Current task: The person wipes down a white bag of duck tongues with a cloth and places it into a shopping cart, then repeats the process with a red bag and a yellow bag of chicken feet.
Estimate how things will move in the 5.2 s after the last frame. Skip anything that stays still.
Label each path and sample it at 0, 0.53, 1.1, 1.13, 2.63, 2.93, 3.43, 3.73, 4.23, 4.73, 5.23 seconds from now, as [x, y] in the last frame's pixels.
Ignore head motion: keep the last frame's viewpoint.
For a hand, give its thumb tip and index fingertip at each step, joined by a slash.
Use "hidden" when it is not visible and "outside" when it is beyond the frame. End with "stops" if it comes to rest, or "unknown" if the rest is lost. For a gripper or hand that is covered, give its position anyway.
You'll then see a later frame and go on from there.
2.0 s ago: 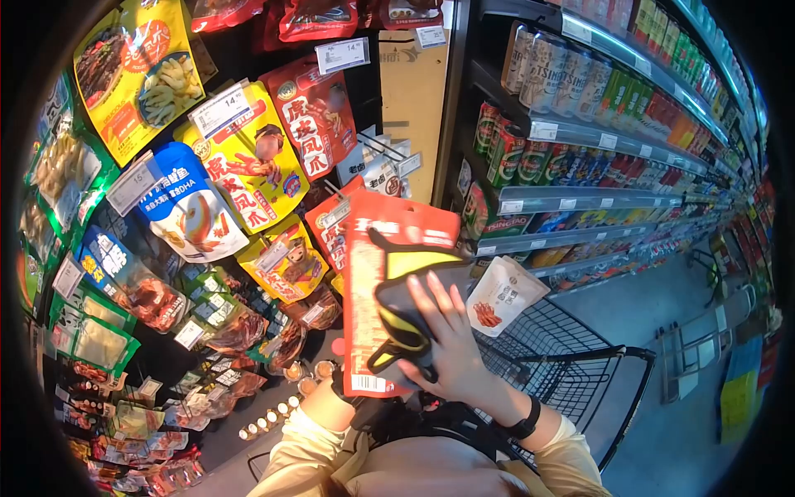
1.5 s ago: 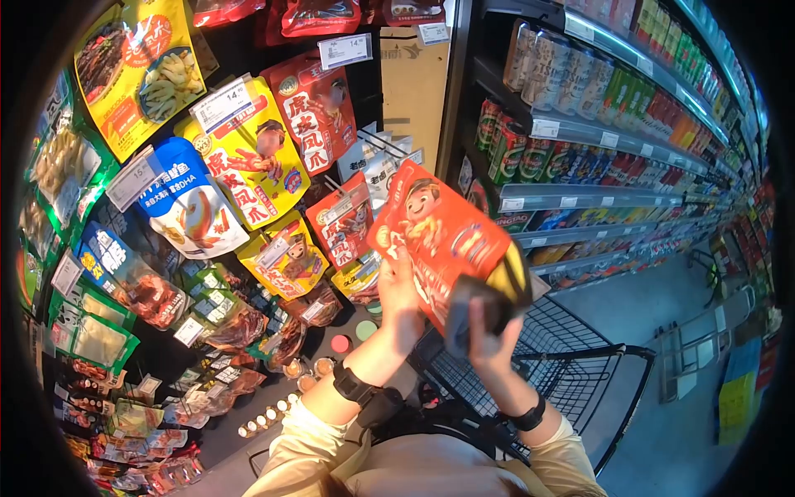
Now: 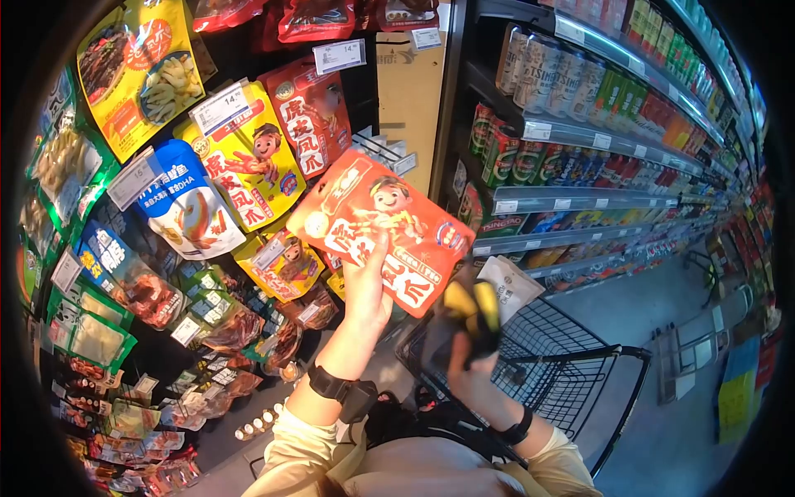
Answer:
gray and yellow cloth: [463, 323] [446, 276] [444, 257] [445, 250] [456, 274] [476, 298] [386, 342] [465, 330] [497, 346] [489, 366] [488, 352]
red bag of chicken feet: [383, 230] [414, 236] [440, 250] [443, 252] [409, 228] [420, 248] [382, 264] [390, 267] [468, 293] [481, 318] [487, 305]
left hand: [384, 239]/[376, 223] [394, 250]/[411, 241] [386, 245]/[430, 243] [391, 248]/[431, 245] [383, 240]/[408, 230] [386, 237]/[403, 232] [408, 244]/[431, 253] [393, 243]/[412, 254] [437, 268]/[444, 273] [440, 321]/[443, 313] [425, 315]/[430, 315]
right hand: [454, 334]/[468, 310] [427, 320]/[432, 274] [423, 309]/[422, 274] [422, 302]/[422, 268] [438, 318]/[445, 267] [469, 289]/[462, 283] [404, 379]/[385, 340] [475, 341]/[472, 317] [480, 321]/[472, 321] [484, 338]/[480, 337] [490, 325]/[489, 328]

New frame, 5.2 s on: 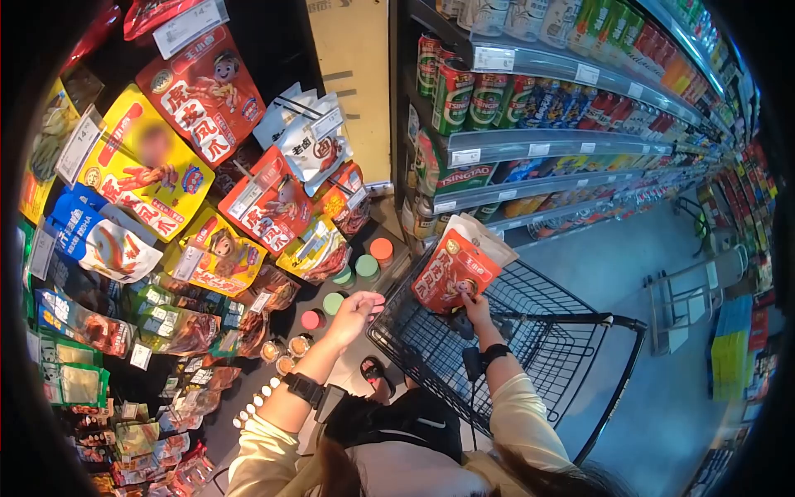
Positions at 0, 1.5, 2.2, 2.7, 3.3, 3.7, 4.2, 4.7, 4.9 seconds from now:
gray and yellow cloth: [461, 323] [483, 305] [499, 247] [368, 280] [364, 288] [243, 316] [179, 371] [185, 363] [238, 341]
red bag of chicken feet: [202, 96] [206, 94] [315, 171] [361, 257] [325, 268] [265, 292] [161, 318] [181, 334] [172, 355]
left hand: [373, 300]/[381, 297] [213, 99]/[214, 100] [279, 181]/[297, 168] [323, 274]/[343, 252] [292, 282]/[312, 258] [247, 334]/[260, 321] [163, 370]/[171, 344] [185, 374]/[180, 347] [157, 382]/[157, 350]
right hand: [461, 293]/[460, 295] [515, 297]/[490, 279] [539, 258]/[513, 235] [365, 338]/[345, 288] [360, 339]/[355, 280] [268, 376]/[220, 336] [224, 409]/[169, 397] [238, 401]/[173, 394] [231, 369]/[211, 317]

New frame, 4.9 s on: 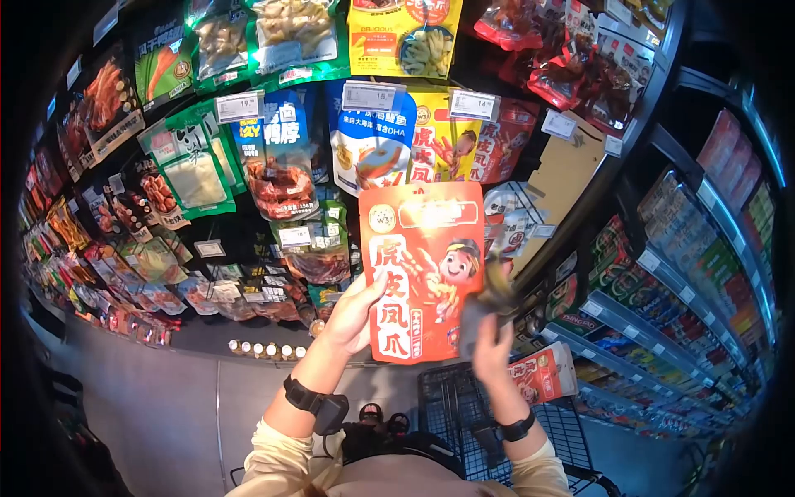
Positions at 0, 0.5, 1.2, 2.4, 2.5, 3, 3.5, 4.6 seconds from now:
gray and yellow cloth: [488, 304] [421, 292] [403, 311] [492, 296] [506, 284] [416, 308] [489, 297] [438, 303]
red bag of chicken feet: [422, 273] [404, 336] [382, 350] [363, 269] [369, 273] [387, 283] [388, 276] [416, 276]
left hand: [384, 274]/[401, 259] [410, 308]/[434, 288] [414, 328]/[424, 297] [365, 296]/[361, 270] [374, 301]/[370, 275] [382, 308]/[384, 284] [392, 305]/[390, 273] [411, 318]/[417, 287]
right hand: [464, 315]/[475, 280] [412, 314]/[423, 270] [396, 337]/[407, 290] [549, 289]/[510, 267] [518, 297]/[509, 272] [432, 363]/[420, 295] [506, 288]/[517, 269] [412, 336]/[436, 286]

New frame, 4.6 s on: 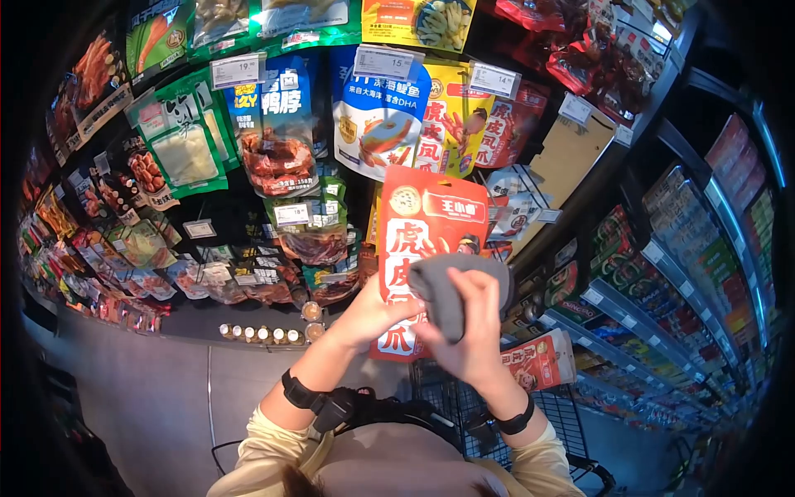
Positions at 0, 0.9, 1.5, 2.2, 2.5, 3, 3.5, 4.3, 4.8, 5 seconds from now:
gray and yellow cloth: [455, 288] [441, 273] [460, 252] [421, 267] [435, 296] [437, 272] [423, 306] [396, 288] [412, 285] [459, 238]
red bag of chicken feet: [430, 258] [429, 279] [432, 278] [417, 258] [390, 236] [400, 240] [384, 214] [360, 236] [374, 253] [374, 261]
left hand: [426, 304]/[430, 270] [428, 327]/[432, 274] [430, 319]/[432, 277] [380, 252]/[414, 253] [345, 233]/[382, 228] [362, 236]/[399, 234] [345, 215]/[377, 210] [402, 284]/[422, 276] [366, 270]/[402, 287] [366, 263]/[416, 290]
right hand: [425, 324]/[455, 269] [428, 288]/[457, 237] [455, 262]/[465, 226] [427, 300]/[423, 255] [432, 322]/[418, 286] [437, 302]/[437, 256] [421, 324]/[407, 297] [402, 318]/[385, 281] [416, 316]/[399, 276] [455, 277]/[452, 224]

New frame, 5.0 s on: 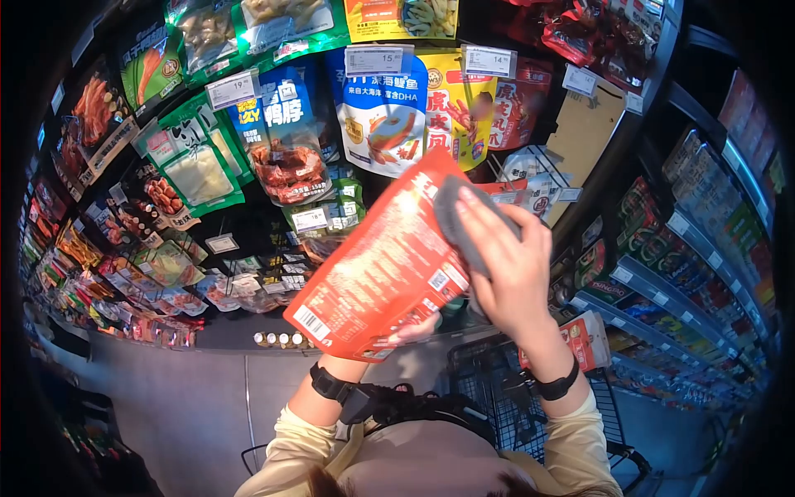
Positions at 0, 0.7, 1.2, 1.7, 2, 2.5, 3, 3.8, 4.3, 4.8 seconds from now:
gray and yellow cloth: [470, 226] [421, 282] [418, 323] [491, 273] [478, 299] [505, 321] [565, 395] [531, 395] [581, 291] [540, 133]
red bag of chicken feet: [388, 258] [385, 233] [386, 224] [415, 218] [421, 217] [435, 226] [565, 341] [541, 356] [510, 373] [510, 373]
left hand: [380, 261]/[432, 284] [418, 238]/[471, 226] [412, 231]/[458, 227] [376, 228]/[380, 198] [372, 227]/[373, 200] [408, 241]/[422, 219] [541, 334]/[554, 343] [503, 330]/[506, 328] [513, 213]/[511, 198] [500, 119]/[477, 103]
right hand: [470, 267]/[460, 213] [422, 315]/[402, 279] [425, 342]/[404, 320] [491, 298]/[498, 254] [475, 318]/[472, 287] [505, 330]/[509, 309] [564, 370]/[559, 363] [542, 373]/[540, 373] [586, 278]/[601, 276] [538, 112]/[545, 111]

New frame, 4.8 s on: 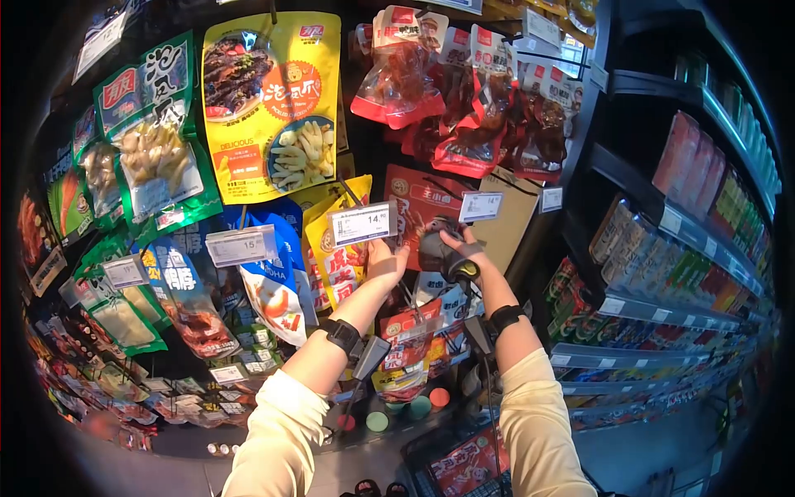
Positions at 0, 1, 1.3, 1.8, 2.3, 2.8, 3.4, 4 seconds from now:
gray and yellow cloth: [447, 251] [514, 370] [522, 393] [366, 446] [357, 460] [354, 456] [359, 423] [350, 392]
red bag of chicken feet: [422, 214] [451, 344] [403, 407] [383, 436] [362, 437] [339, 435] [369, 428] [311, 402]
left hand: [402, 245]/[378, 229] [435, 377]/[436, 348] [397, 455]/[405, 419] [387, 476]/[385, 437] [363, 484]/[366, 448] [350, 480]/[347, 440] [368, 478]/[365, 438] [316, 456]/[317, 411]
right hand: [442, 231]/[453, 222] [507, 334]/[488, 344] [552, 365]/[524, 353] [364, 472]/[346, 443] [369, 479]/[338, 464] [366, 473]/[340, 455] [367, 445]/[346, 413] [362, 412]/[347, 378]

